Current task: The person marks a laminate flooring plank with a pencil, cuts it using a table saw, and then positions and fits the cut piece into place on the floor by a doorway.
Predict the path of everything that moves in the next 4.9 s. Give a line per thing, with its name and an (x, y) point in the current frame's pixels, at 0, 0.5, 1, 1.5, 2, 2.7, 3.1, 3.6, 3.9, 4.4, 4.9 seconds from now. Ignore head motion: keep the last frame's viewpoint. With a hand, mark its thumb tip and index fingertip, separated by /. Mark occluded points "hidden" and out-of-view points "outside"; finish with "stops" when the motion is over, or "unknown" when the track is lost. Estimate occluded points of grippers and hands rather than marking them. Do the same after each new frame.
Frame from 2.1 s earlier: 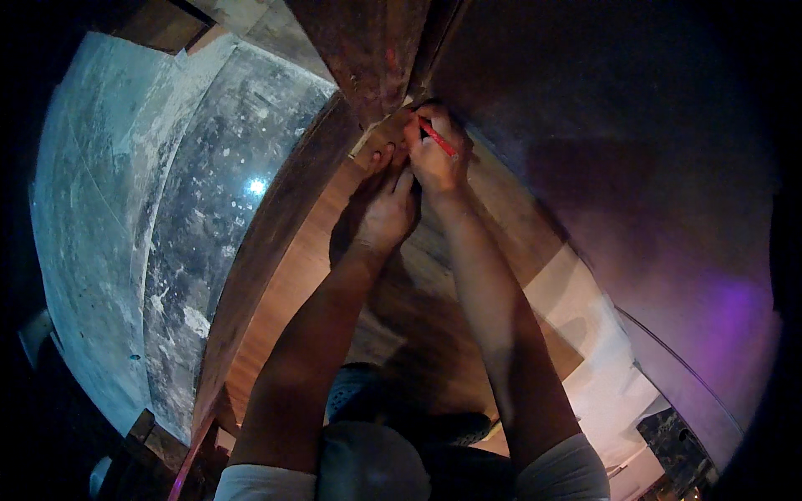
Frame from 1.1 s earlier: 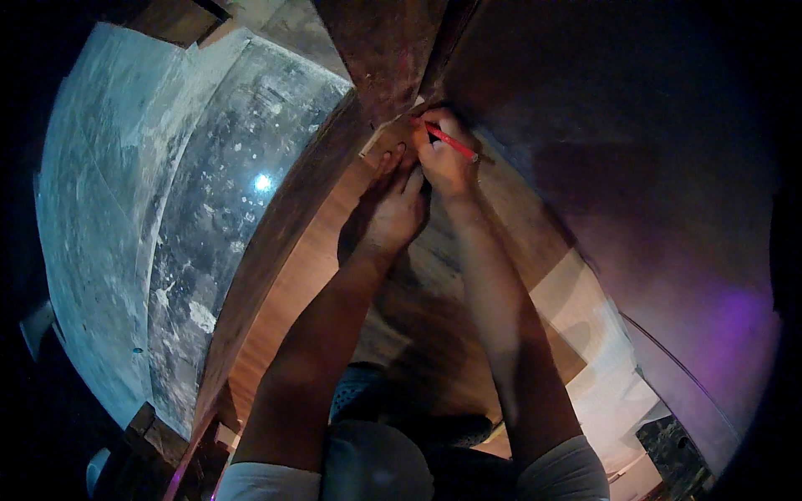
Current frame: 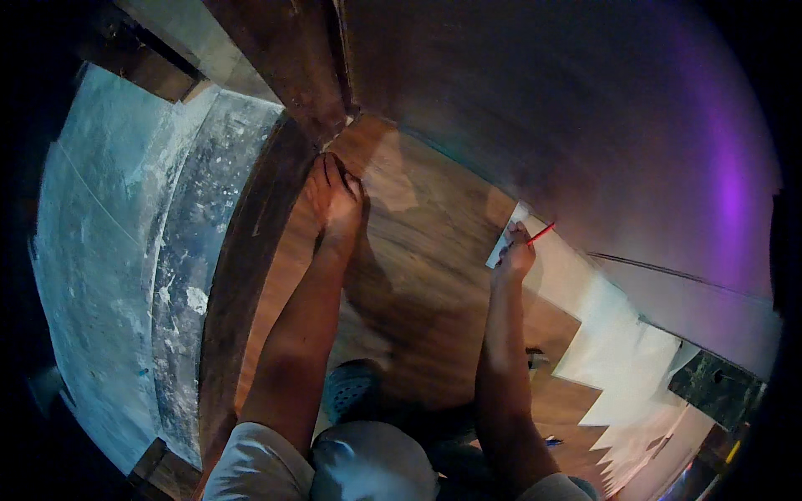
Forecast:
red pencil: (540, 234) (546, 227) (547, 237) (595, 322) outside hidden hidden outside outside hidden hidden
brown laminate flooring plank: (420, 182) (433, 185) (434, 193) (496, 285) outside hidden hidden outside hidden hidden hidden
left hand: (347, 176)/(329, 152) (349, 175)/(329, 148) (340, 170)/(328, 146) (337, 256)/(343, 222) outside outside unknown
right hand: (515, 228)/(516, 220) (508, 213)/(509, 211) (525, 224)/(522, 218) (576, 309)/(570, 300) outside unknown

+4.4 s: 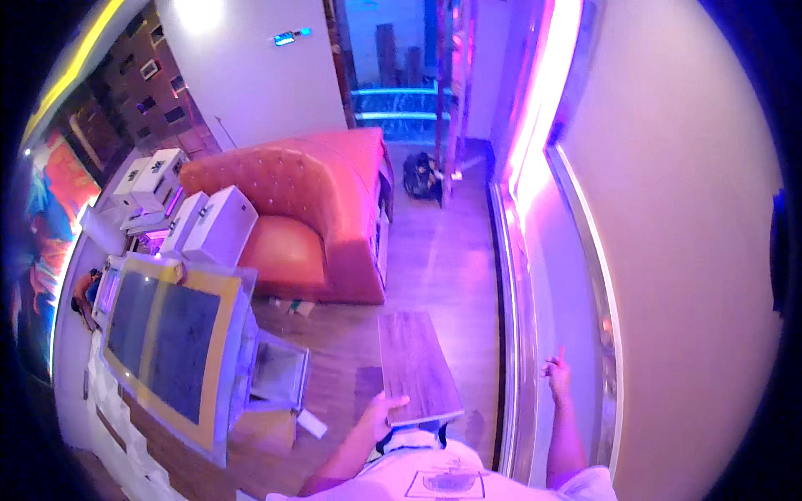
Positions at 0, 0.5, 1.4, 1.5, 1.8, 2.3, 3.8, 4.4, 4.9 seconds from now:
red pencil: (560, 354) hidden hidden hidden hidden hidden (435, 89) (468, 80) (503, 85)
brown laminate flooring plank: (416, 363) (416, 207) (396, 114) (397, 114) (388, 128) (369, 108) (416, 43) (453, 42) (473, 44)
left hand: (406, 400)/(405, 389) (412, 224)/(411, 226) (399, 118)/(397, 121) (399, 118)/(397, 121) (392, 131)/(392, 132) (373, 108)/(373, 112) (408, 48)/(410, 49) (444, 45)/(445, 46) (469, 45)/(467, 46)
right hand: (550, 365)/(546, 361) (500, 317)/(501, 314) (486, 155)/(484, 156) (487, 157)/(485, 159) (459, 158)/(458, 159) (433, 130)/(432, 133) (431, 89)/(429, 89) (464, 79)/(463, 81) (499, 84)/(498, 86)

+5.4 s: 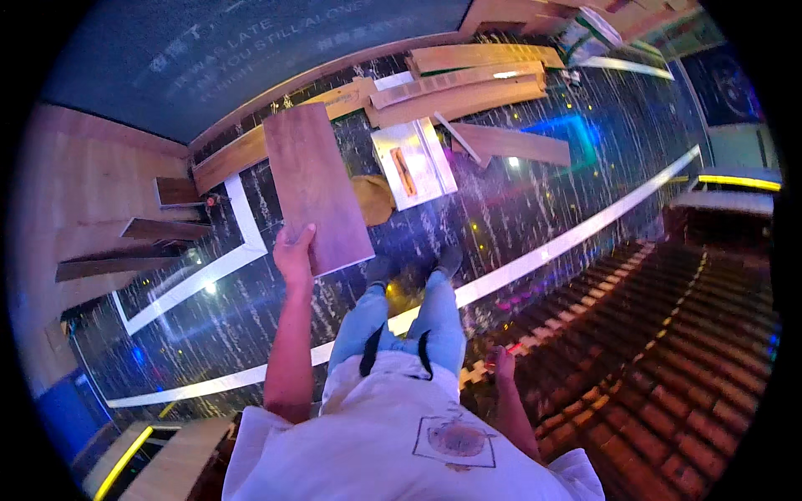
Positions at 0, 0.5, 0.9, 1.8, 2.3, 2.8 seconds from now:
red pencil: (497, 356) (471, 155) (426, 144) (412, 99) (461, 161) (456, 166)
brown laminate flooring plank: (316, 185) (365, 148) (366, 130) stops
left hand: (310, 228)/(298, 223) (360, 166)/(350, 167) (369, 143)/(352, 145) stops
right hand: (499, 344)/(491, 350) (462, 155)/(463, 151) (421, 142)/(419, 137) (409, 102)/(409, 99) (454, 155)/(453, 153) (449, 162)/(449, 159)

